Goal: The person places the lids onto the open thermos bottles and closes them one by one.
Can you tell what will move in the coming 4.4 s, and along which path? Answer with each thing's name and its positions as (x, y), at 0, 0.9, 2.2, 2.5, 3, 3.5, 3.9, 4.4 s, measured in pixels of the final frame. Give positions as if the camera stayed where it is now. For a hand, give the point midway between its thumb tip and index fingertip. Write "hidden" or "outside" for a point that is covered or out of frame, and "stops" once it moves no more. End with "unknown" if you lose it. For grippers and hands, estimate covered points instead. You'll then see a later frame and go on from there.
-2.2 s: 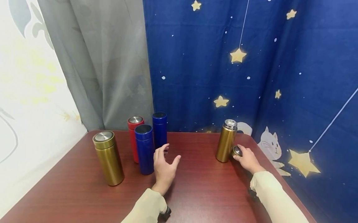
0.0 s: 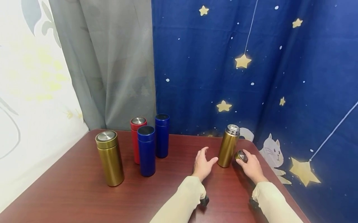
gold thermos bottle: (228, 147) (229, 146) (225, 149) (223, 150) (221, 151) (220, 152) stops
gold thermos lid with steel top: (241, 157) (240, 155) (236, 155) (234, 155) (235, 153) (236, 152) (236, 150) (235, 148)
left hand: (210, 153) (222, 151) (220, 150) (218, 151) (218, 150) (217, 151) (217, 151) (215, 152)
right hand: (238, 155) (237, 154) (232, 154) (231, 154) (230, 152) (232, 149) (233, 147) (233, 146)

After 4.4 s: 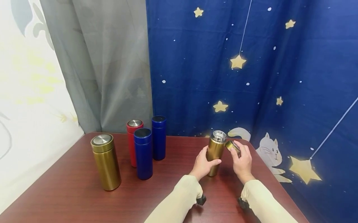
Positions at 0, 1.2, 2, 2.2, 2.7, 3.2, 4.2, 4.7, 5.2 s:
gold thermos bottle: (215, 154) (211, 157) (211, 159) (210, 159) (209, 159) (208, 161) (204, 162) (203, 162) (202, 162)
gold thermos lid with steel top: (233, 147) (230, 143) (227, 139) (225, 140) (223, 139) (221, 139) (208, 141) (207, 141) (205, 141)
left hand: (213, 153) (211, 157) (210, 159) (210, 161) (209, 162) (208, 163) (205, 165) (203, 164) (201, 164)
right hand: (231, 146) (228, 141) (226, 137) (224, 138) (222, 139) (219, 138) (205, 141) (203, 141) (201, 141)

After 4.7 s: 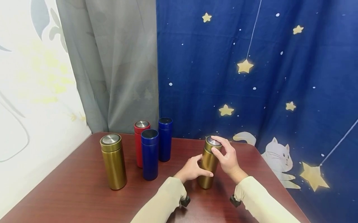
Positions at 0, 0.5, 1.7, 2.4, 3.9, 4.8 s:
gold thermos bottle: (209, 165) (207, 164) (203, 162) (201, 162) (195, 162) (191, 159)
gold thermos lid with steel top: (213, 144) (211, 143) (206, 141) (204, 141) (198, 141) (194, 139)
left hand: (208, 167) (207, 166) (203, 163) (201, 164) (195, 164) (191, 160)
right hand: (209, 144) (208, 143) (200, 142) (198, 140) (194, 143) (188, 140)

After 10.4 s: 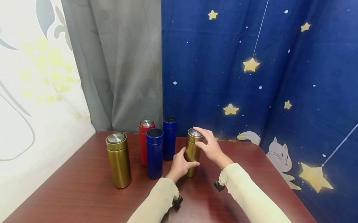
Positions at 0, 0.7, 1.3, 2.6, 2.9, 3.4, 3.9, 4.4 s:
right hand: (192, 136) (191, 136) (190, 138) (191, 138) (189, 139) (189, 137) (196, 134) (199, 137)

